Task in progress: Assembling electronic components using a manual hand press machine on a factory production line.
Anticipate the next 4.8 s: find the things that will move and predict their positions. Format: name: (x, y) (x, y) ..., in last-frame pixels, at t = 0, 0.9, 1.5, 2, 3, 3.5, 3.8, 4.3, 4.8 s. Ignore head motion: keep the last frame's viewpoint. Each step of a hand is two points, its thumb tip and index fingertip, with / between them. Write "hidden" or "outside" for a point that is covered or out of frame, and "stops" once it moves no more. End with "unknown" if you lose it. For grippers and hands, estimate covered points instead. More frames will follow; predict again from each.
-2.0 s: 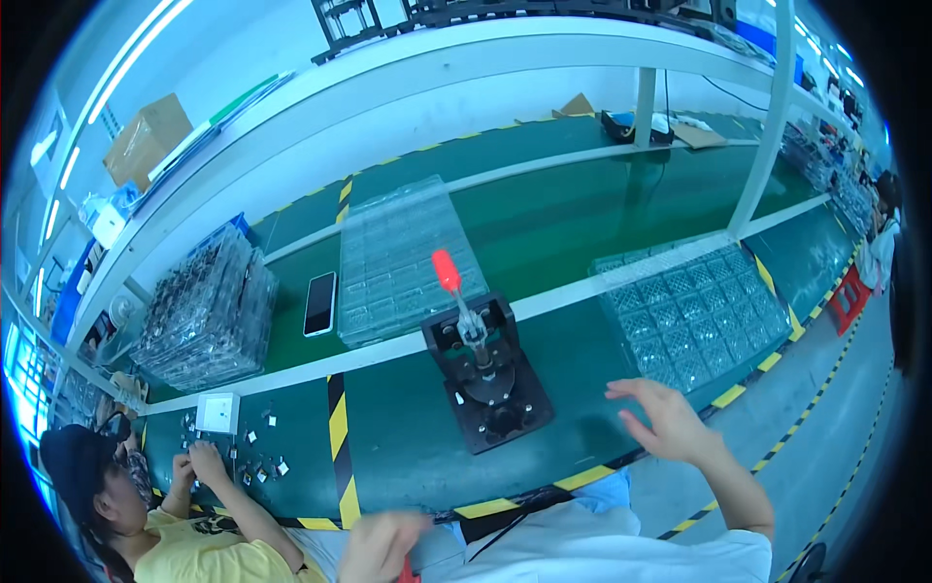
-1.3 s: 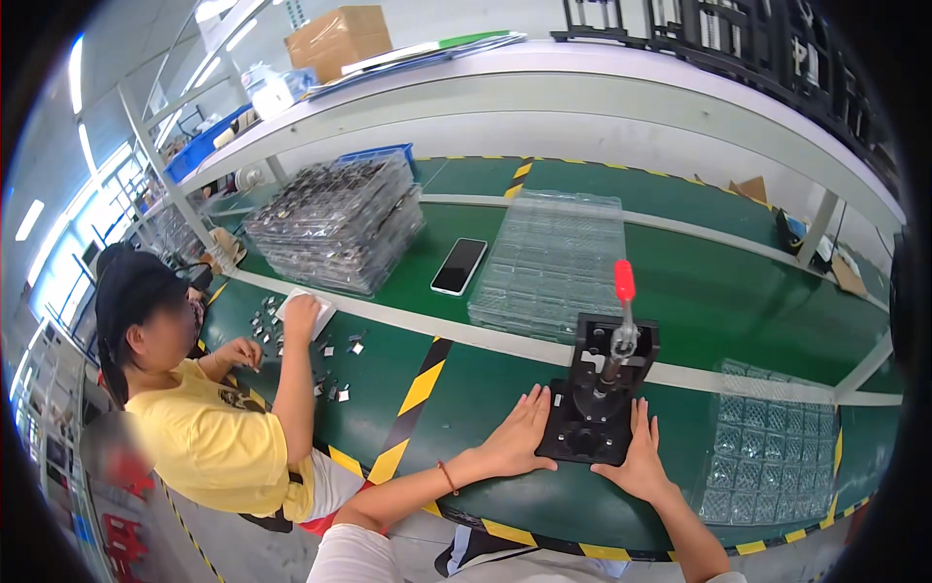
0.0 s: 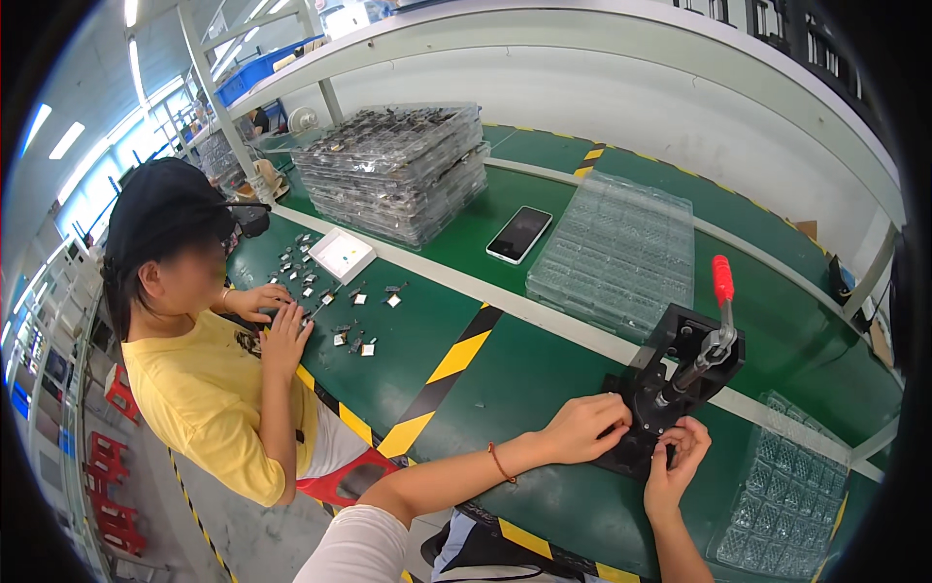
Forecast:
left hand: (624, 429)/(624, 422) (621, 463)/(622, 444) (617, 458)/(624, 439) (616, 435)/(620, 431) (601, 426)/(600, 420) (608, 437)/(602, 428) (608, 437)/(601, 429) (604, 419)/(599, 417) (596, 447)/(604, 449)
right hand: (659, 448)/(687, 420) (650, 454)/(648, 441) (639, 444)/(650, 437) (639, 443)/(649, 437) (645, 445)/(652, 436) (629, 447)/(639, 436) (629, 445)/(639, 435) (634, 441)/(638, 437) (651, 432)/(651, 437)

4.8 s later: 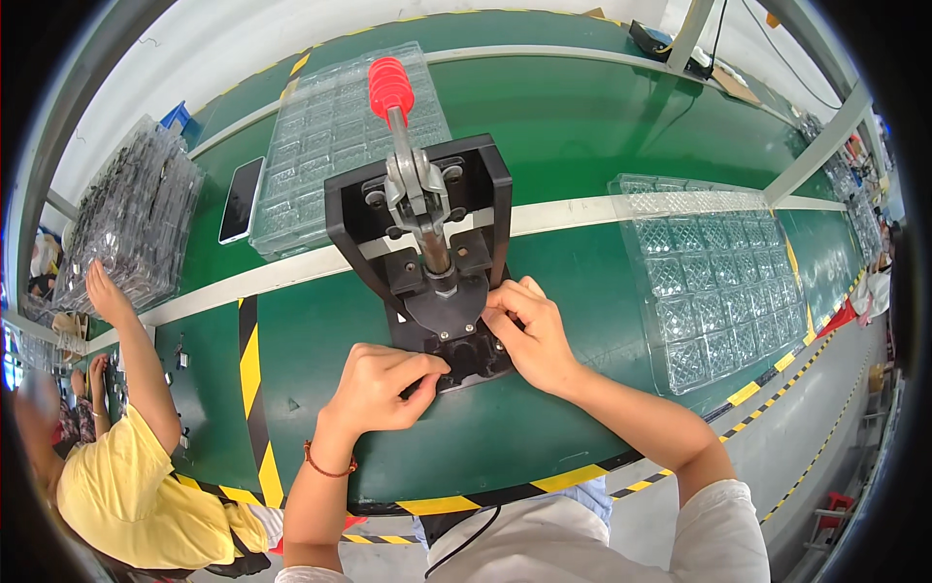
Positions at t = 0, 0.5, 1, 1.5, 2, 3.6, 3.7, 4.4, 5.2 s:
left hand: (433, 370)/(442, 369) (473, 382)/(480, 377) (464, 381)/(472, 377) (446, 369)/(452, 359) (475, 386)/(476, 367) (484, 385)/(474, 377) (483, 386)/(473, 378) (485, 381)/(472, 376) (483, 378)/(472, 372)

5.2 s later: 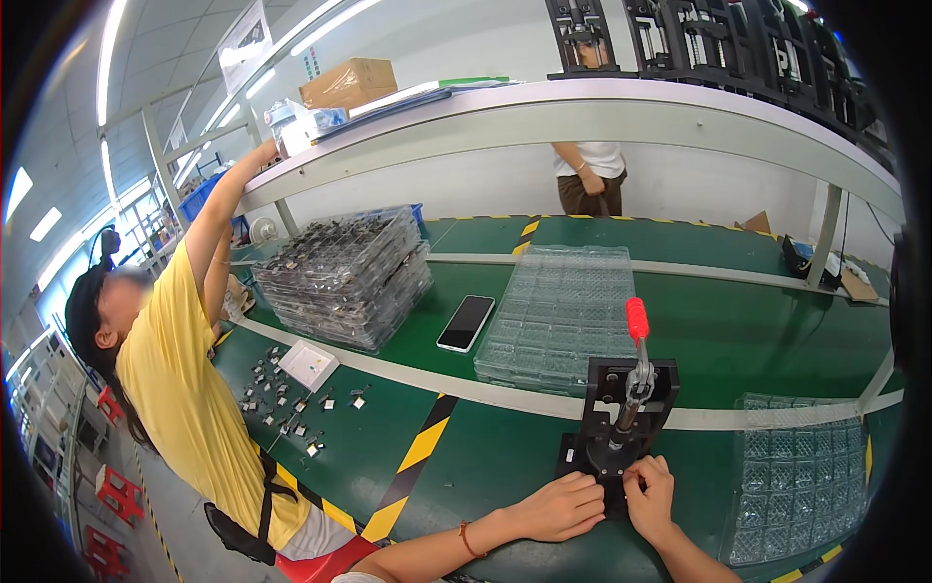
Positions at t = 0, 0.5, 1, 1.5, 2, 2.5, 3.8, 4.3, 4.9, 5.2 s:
left hand: (600, 519)/(595, 512) (598, 507)/(592, 502) (593, 496)/(598, 487) (587, 499)/(596, 479) (581, 499)/(594, 483) (580, 481)/(573, 475) (593, 477)/(568, 429) (592, 480)/(568, 430) stops

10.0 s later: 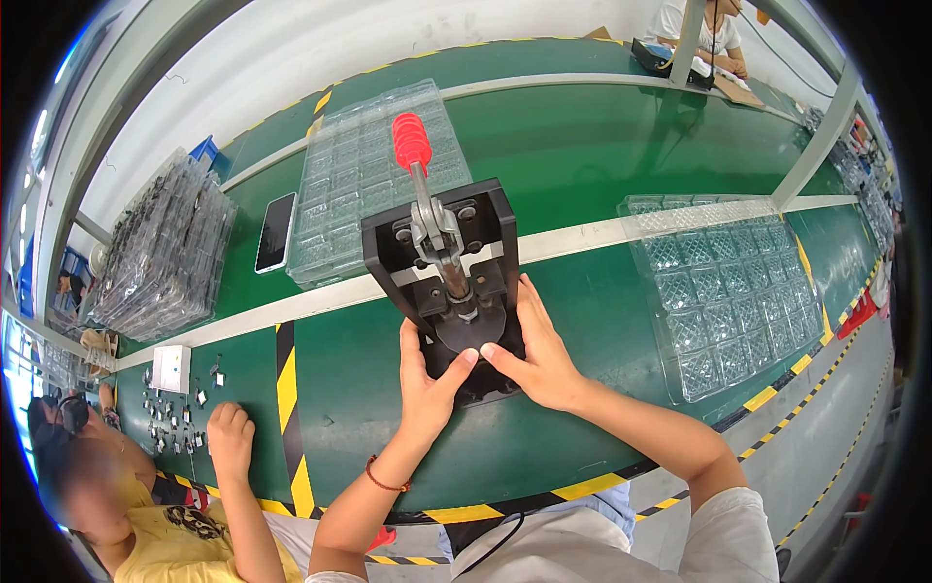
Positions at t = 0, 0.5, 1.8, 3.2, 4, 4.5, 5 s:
left hand: (472, 349)/(433, 306) (467, 349)/(426, 307) (370, 315)/(396, 305) (466, 347)/(462, 345) (464, 354)/(462, 349) outside unknown
right hand: (486, 351)/(508, 277) (480, 353)/(515, 275) (525, 311)/(525, 266) (532, 332)/(542, 332) (580, 449)/(564, 385) unknown

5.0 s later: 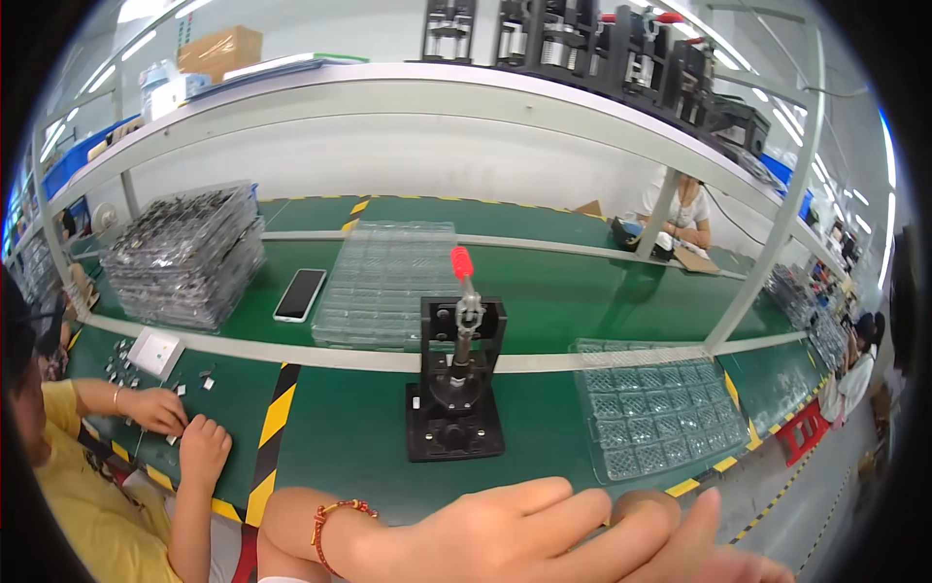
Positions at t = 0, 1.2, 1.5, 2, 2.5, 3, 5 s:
left hand: (658, 537)/(697, 492) (402, 402)/(376, 362) (405, 419)/(384, 359) (418, 443)/(406, 362) (412, 457)/(406, 371) (414, 465)/(402, 386) (415, 464)/(405, 374)

